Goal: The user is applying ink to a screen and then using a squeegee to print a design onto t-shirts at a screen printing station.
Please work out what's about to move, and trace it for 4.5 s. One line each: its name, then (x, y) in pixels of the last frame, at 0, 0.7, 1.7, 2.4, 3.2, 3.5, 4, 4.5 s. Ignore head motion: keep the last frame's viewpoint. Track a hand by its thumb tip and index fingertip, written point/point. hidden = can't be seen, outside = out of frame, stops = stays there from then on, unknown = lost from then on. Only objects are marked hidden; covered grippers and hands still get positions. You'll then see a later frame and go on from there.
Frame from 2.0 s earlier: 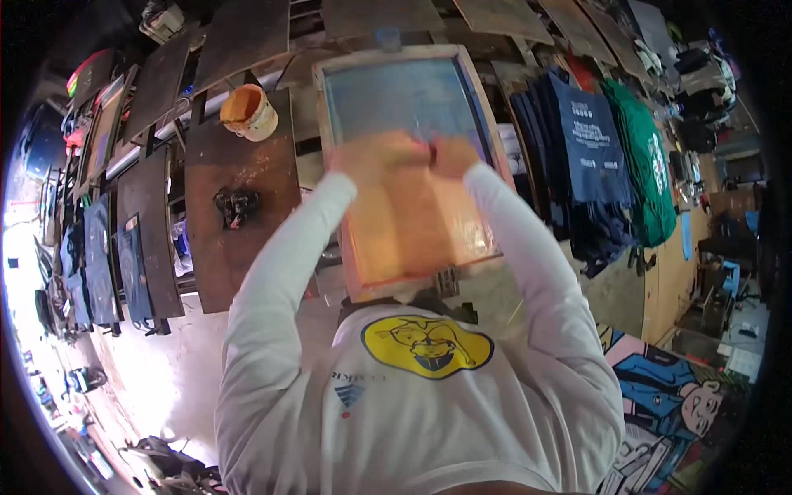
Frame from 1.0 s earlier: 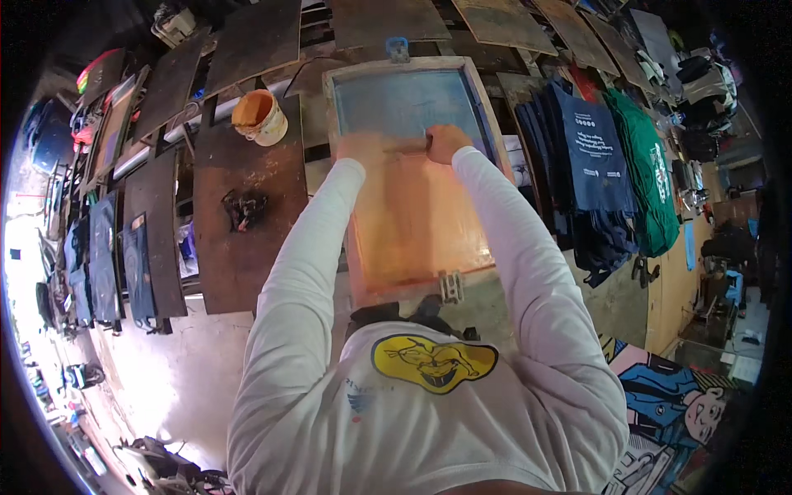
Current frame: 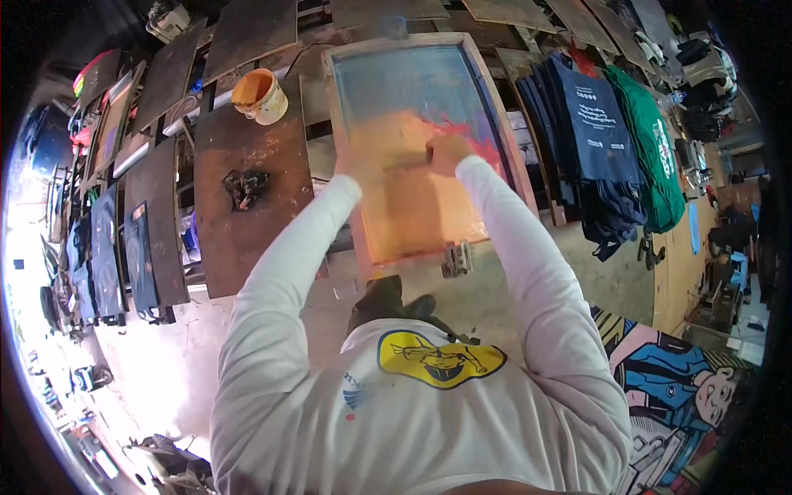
wooden squeegee: (402, 158) (400, 121) (412, 211) (415, 181) (449, 170) (449, 196) (469, 189) (489, 197)
left hand: (406, 170)/(387, 154) (389, 128)/(373, 123) (391, 222)/(383, 213) (398, 188)/(388, 177) (433, 169)/(420, 159) (436, 193)/(426, 175) (461, 170)/(469, 163) (480, 173)/(487, 167)
right hand: (430, 159)/(431, 157) (431, 120)/(433, 115) (441, 213)/(444, 209) (442, 185)/(449, 178) (469, 187)/(480, 181) (464, 218)/(478, 217) (459, 226)/(467, 228) (472, 223)/(485, 237)

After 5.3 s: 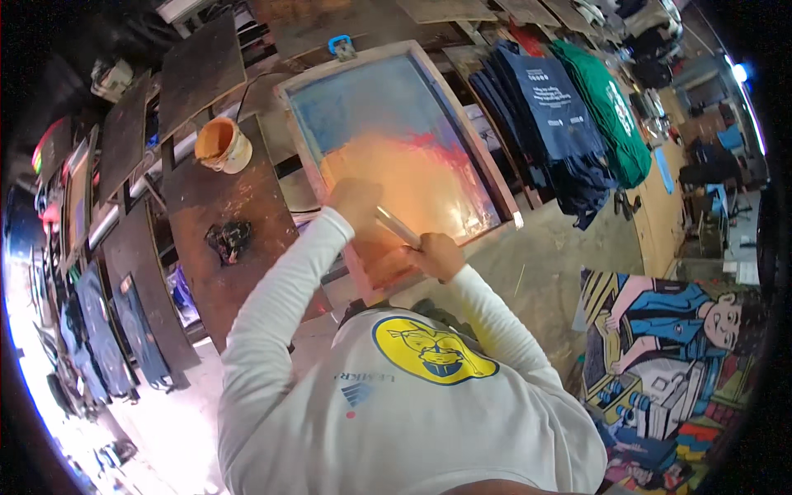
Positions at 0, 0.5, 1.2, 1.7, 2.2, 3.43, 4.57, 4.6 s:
wooden squeegee: (392, 230) (453, 194) (444, 236) (417, 355) (402, 432) (413, 287) (485, 333) (491, 333)
left hand: (370, 210)/(372, 198) (359, 257)/(356, 256) (408, 385)/(403, 386) (393, 440)/(391, 440) (384, 468)/(360, 468) (426, 373)/(404, 381) (492, 406)/(468, 431) (491, 405)/(467, 434)
right hand: (407, 251)/(422, 251) (450, 239)/(448, 249) (441, 273)/(423, 279) (437, 382)/(418, 378) (421, 443)/(408, 442) (444, 305)/(431, 314) (502, 342)/(487, 351) (507, 341)/(492, 353)

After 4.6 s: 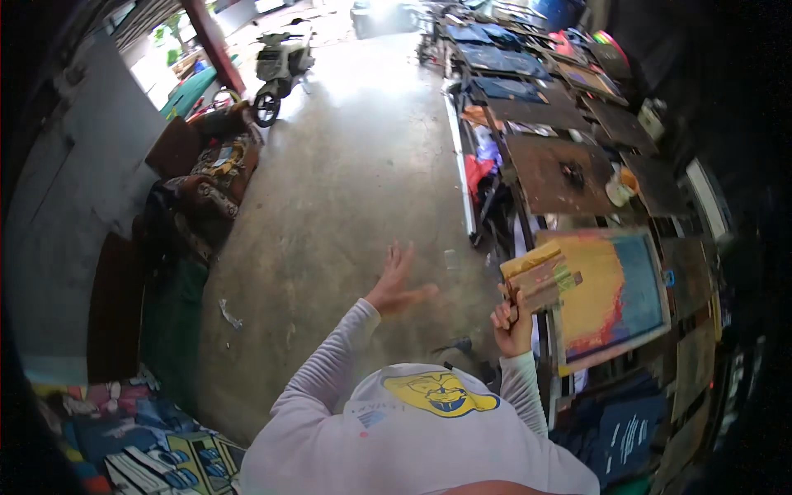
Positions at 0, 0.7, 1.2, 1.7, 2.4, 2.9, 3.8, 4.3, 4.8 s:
wooden squeegee: (540, 276) (619, 317) (611, 293) (595, 270) (565, 278) (559, 271) (581, 274) (561, 275) (561, 277)
left hand: (425, 283)/(410, 246) (536, 264)/(532, 276) (609, 276)/(630, 275) (597, 263)/(603, 258) (563, 267)/(573, 269) (555, 261)/(564, 261) (577, 271)/(588, 272) (562, 261)/(571, 265) (557, 260)/(563, 263)
right hand: (519, 296)/(504, 286) (590, 322)/(587, 320) (589, 312)/(589, 326) (590, 288)/(595, 292) (570, 284)/(575, 284) (557, 277)/(567, 280) (579, 283)/(593, 279) (567, 286)/(573, 280) (565, 286)/(568, 282)

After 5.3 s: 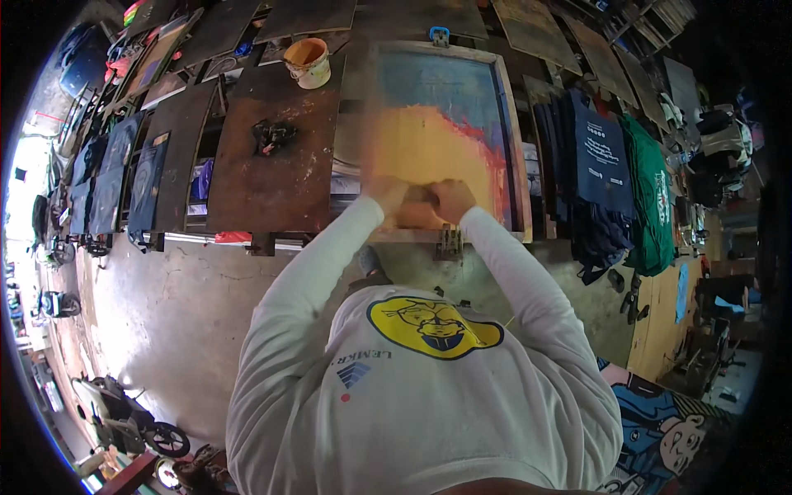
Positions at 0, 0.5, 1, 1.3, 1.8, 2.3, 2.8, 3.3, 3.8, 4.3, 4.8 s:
wooden squeegee: (420, 202) (422, 191) (413, 214) (414, 200) (438, 196) (404, 393) (408, 406) (457, 241) (500, 166) (474, 165) (428, 148)
left hand: (401, 194)/(399, 186) (411, 199)/(418, 185) (405, 211)/(404, 198) (413, 262)/(391, 246) (386, 364)/(368, 365) (410, 464)/(395, 466) (410, 479)/(392, 464) (379, 399)/(379, 359) (347, 259)/(363, 223) (350, 166)/(368, 157) (417, 134)/(422, 119)
right hand: (435, 198)/(427, 187) (436, 199)/(432, 192) (412, 223)/(421, 205) (439, 205)/(435, 193) (461, 214)/(450, 206) (431, 392)/(406, 387) (436, 404)/(413, 404) (481, 264)/(461, 251) (510, 194)/(499, 185) (475, 176)/(477, 173) (442, 159)/(435, 142)

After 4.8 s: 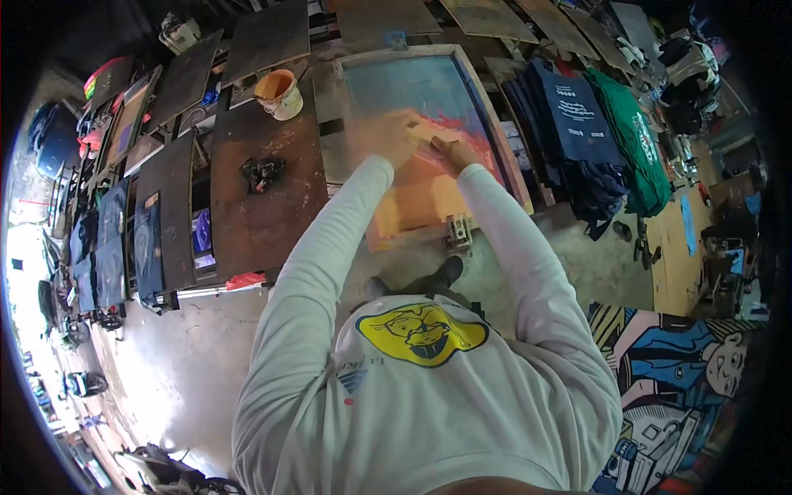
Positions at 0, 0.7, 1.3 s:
wooden squeegee: (423, 148) (445, 152) (442, 170)
left hand: (411, 137)/(412, 122) (438, 149)/(439, 145) (433, 165)/(438, 158)
right hand: (439, 156)/(428, 142) (451, 157)/(459, 152) (448, 174)/(452, 170)

